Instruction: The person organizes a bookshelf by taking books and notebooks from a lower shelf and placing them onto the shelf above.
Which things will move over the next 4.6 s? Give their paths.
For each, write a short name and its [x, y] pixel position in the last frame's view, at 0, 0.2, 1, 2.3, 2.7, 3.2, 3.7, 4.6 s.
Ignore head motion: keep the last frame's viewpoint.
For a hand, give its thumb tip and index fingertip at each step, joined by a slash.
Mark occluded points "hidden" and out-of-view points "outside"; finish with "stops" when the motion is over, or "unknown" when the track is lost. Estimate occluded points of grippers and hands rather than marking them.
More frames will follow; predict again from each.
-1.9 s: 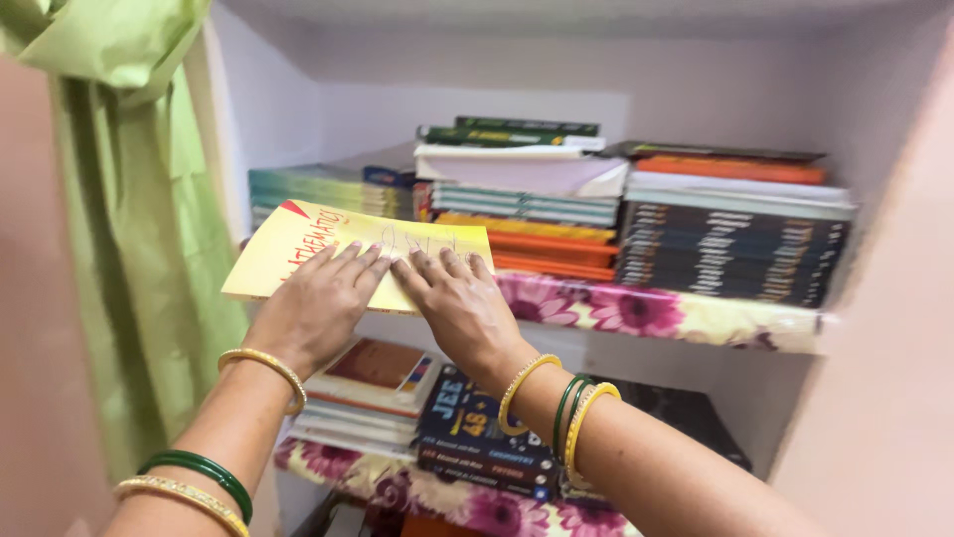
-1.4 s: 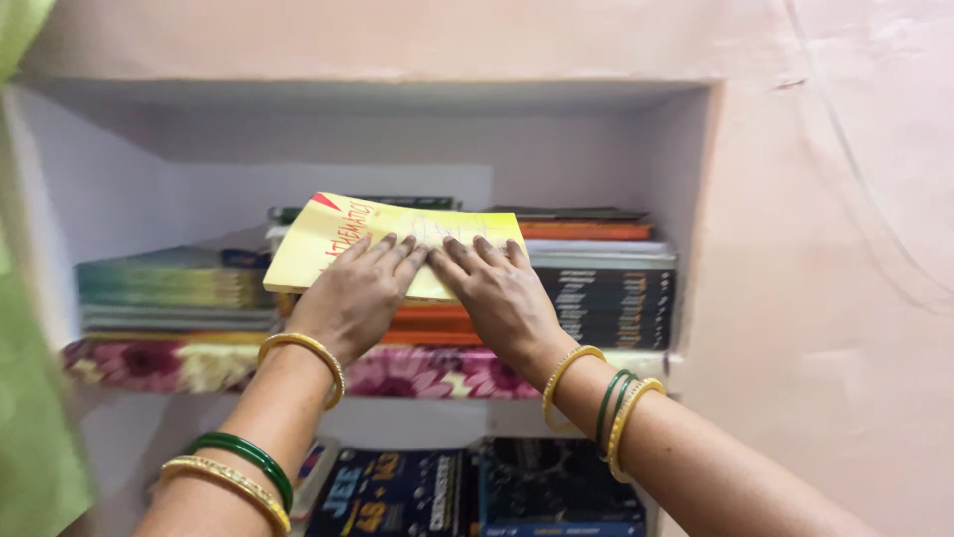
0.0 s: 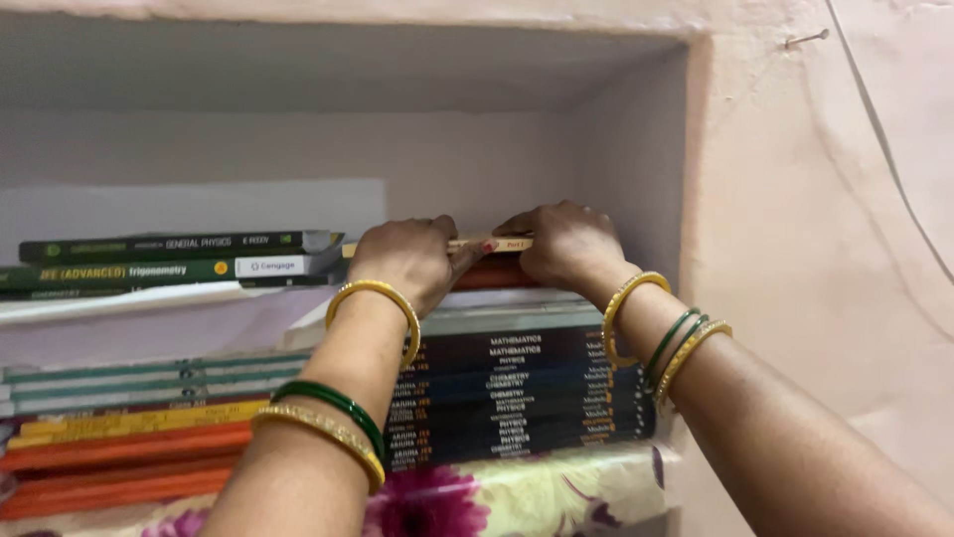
yellow mathematics textbook: [470, 246] [472, 248] [470, 242] [486, 241] [486, 237] [486, 234] [482, 232] [513, 244]
left hand: [487, 250]/[441, 246] [486, 248]/[438, 259] [449, 211]/[379, 213] [472, 239]/[390, 205] [461, 241]/[396, 203] [455, 234]/[438, 240] [460, 232]/[441, 230] [479, 390]/[422, 305]
right hand: [524, 247]/[500, 232] [520, 252]/[494, 242] [511, 194]/[525, 216] [545, 194]/[561, 226] [531, 210]/[542, 236] [497, 189]/[515, 224] [483, 197]/[500, 217] [499, 353]/[541, 274]

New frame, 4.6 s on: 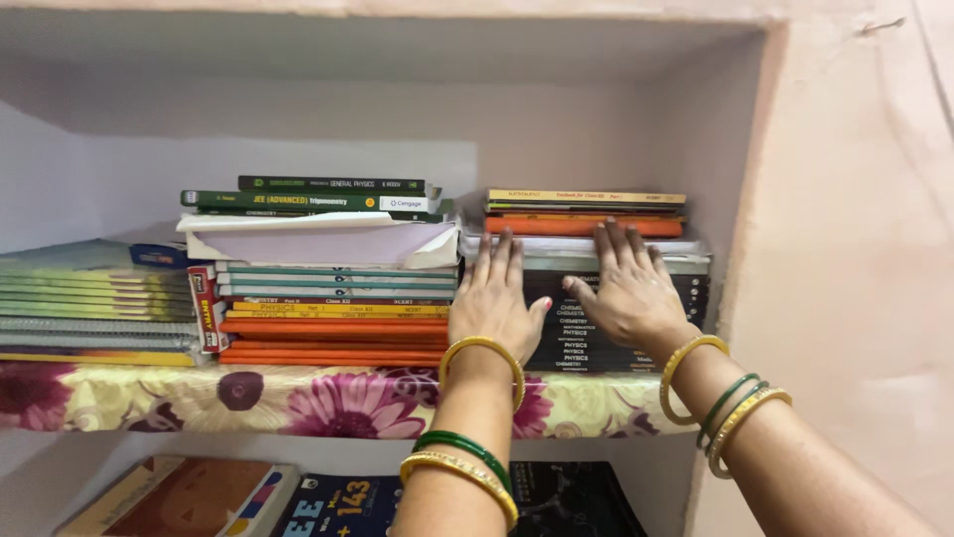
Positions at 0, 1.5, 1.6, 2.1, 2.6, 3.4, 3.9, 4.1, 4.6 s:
orange and cream mathematics textbook: [182, 500] [182, 500] [182, 500] [182, 500] [182, 463] [158, 488] [108, 521] outside outside
left hand: [550, 301]/[512, 238] [161, 532]/[162, 464] outside/[160, 473] [186, 493]/[201, 455] [201, 493]/[213, 466] [183, 503]/[205, 472] [163, 522]/[189, 496] outside/[142, 510] outside/[25, 482]
right hand: [567, 278]/[605, 221] [198, 519]/[210, 456] [197, 525]/[207, 464] [223, 511]/[235, 459] [224, 505]/[246, 464] [225, 520]/[243, 522] [218, 535]/[198, 505] outside/[172, 512] outside/[68, 515]

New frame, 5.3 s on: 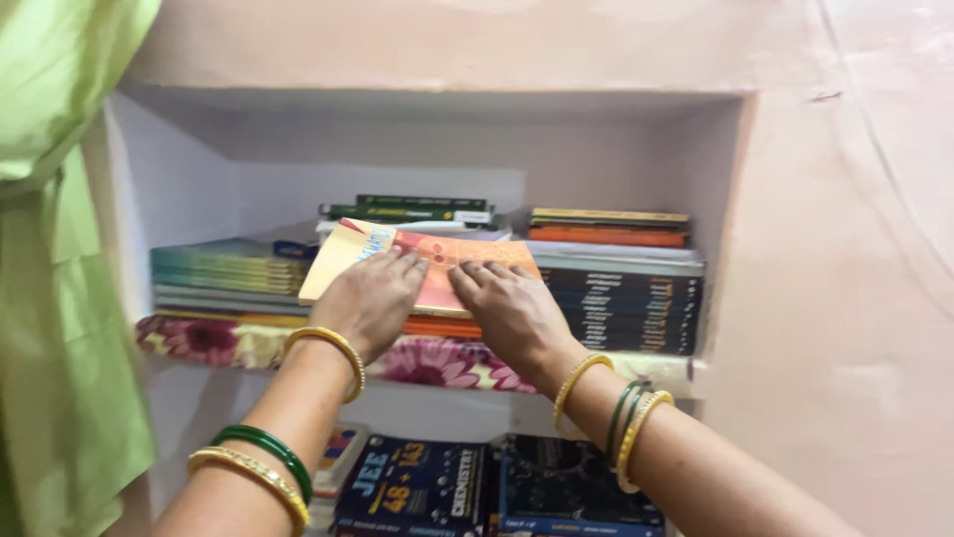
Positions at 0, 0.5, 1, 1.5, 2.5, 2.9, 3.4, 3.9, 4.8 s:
orange and cream mathematics textbook: [425, 268] [564, 220] [579, 220] [578, 224] [586, 223] stops
left hand: [402, 284]/[416, 258] [530, 229]/[537, 223] [548, 228]/[553, 224] [581, 236]/[551, 223] [579, 220]/[553, 213] [573, 211]/[542, 195] [558, 201]/[501, 202] [566, 208]/[536, 237] [555, 192]/[526, 229]
right hand: [477, 299]/[458, 270] [612, 239]/[586, 220] [622, 236]/[601, 224] [607, 231]/[596, 220] [587, 209]/[593, 224] [594, 199]/[603, 211] [626, 192]/[639, 201] [633, 200]/[643, 204] [613, 189]/[617, 198]

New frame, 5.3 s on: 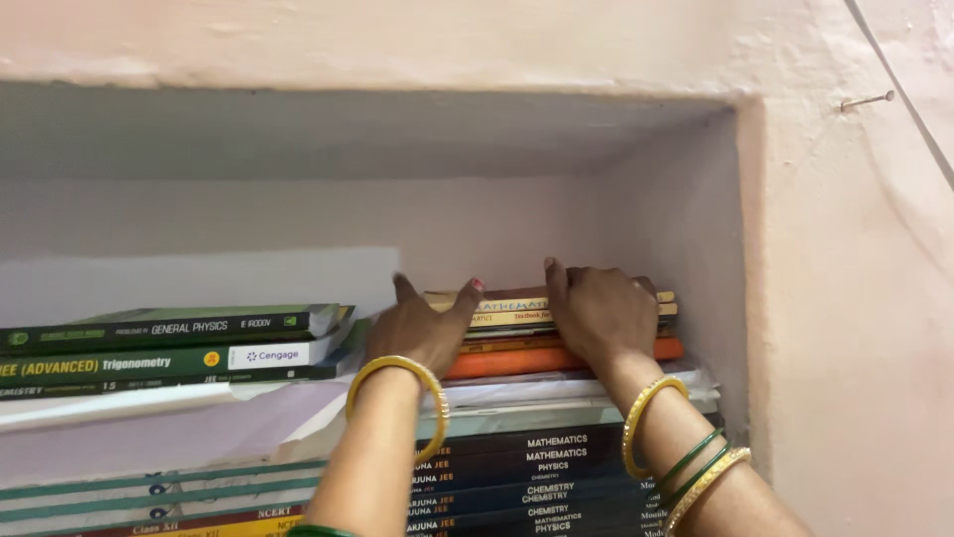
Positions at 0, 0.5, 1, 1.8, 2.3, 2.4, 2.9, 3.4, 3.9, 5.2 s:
stack of green textbooks: [164, 349] [164, 349] [164, 349] [164, 349] [164, 349] [164, 349] [164, 349] [164, 349] [169, 335] [222, 336]
left hand: [470, 271]/[399, 273] [492, 316]/[445, 253] [499, 308]/[444, 241] [496, 320]/[444, 266] [493, 347]/[441, 274] [494, 352]/[439, 278] [362, 379]/[354, 331] outside outside/[24, 320] [89, 365]/[106, 319]
right hand: [552, 260]/[568, 301] [536, 254]/[553, 282] [524, 258]/[534, 254] [519, 292]/[554, 241] [511, 336]/[568, 269] [512, 340]/[567, 271] [520, 344]/[563, 277] [278, 274]/[356, 246] [218, 290]/[292, 326] [270, 298]/[354, 305]

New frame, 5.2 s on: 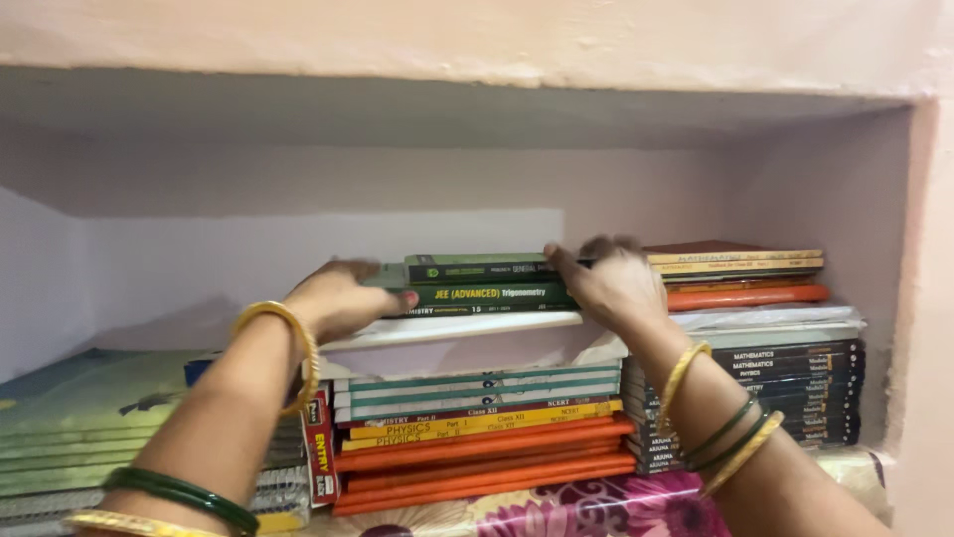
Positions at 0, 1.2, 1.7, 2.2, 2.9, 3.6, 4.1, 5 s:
stack of green textbooks: [477, 288] [477, 282] [454, 278] [462, 285] [462, 285] [462, 285] [460, 285] [470, 292]
small blue and white box: [206, 368] [206, 368] [234, 351] [251, 341] [395, 175] [750, 203] [722, 265] [678, 267]
left hand: [423, 308]/[381, 274] [460, 303]/[419, 260] [298, 296]/[262, 280] [296, 372]/[255, 364] [414, 242]/[369, 207] [619, 197]/[595, 249] [624, 278]/[584, 255] [609, 295]/[588, 255]
right hand: [545, 257]/[583, 263] [522, 251]/[531, 264] [517, 282]/[542, 245] [520, 286]/[547, 249] [514, 302]/[547, 225] [656, 253]/[654, 206] [649, 279]/[636, 255] [632, 257]/[630, 212]

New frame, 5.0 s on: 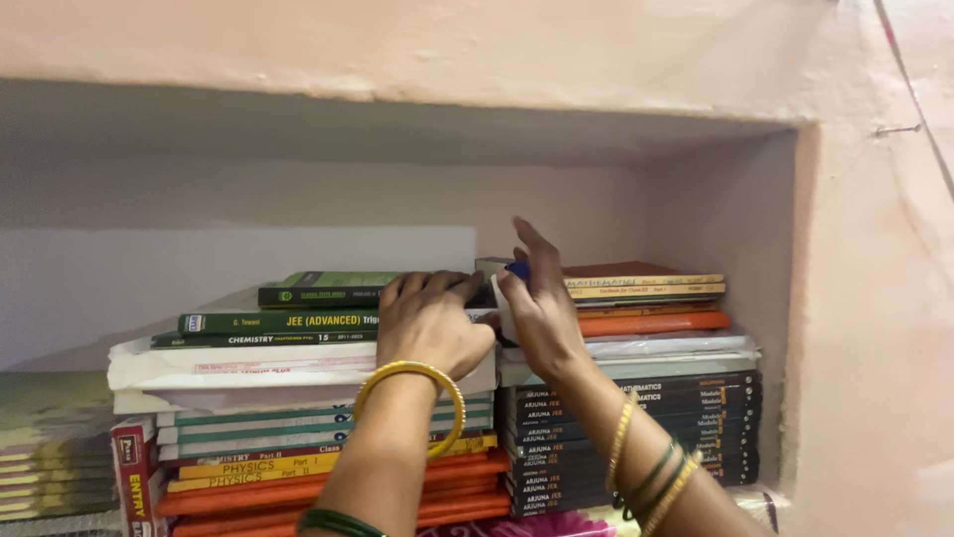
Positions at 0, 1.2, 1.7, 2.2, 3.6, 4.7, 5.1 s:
stack of green textbooks: [343, 309] [374, 307] [374, 297] [370, 302] [354, 324] hidden hidden
left hand: [489, 316]/[479, 271] [407, 301]/[375, 273] [395, 292]/[367, 260] [391, 298]/[371, 259] outside outside outside
right hand: [509, 276]/[515, 228] [471, 288]/[465, 272] [448, 270]/[454, 267] [396, 287]/[405, 279] outside outside outside

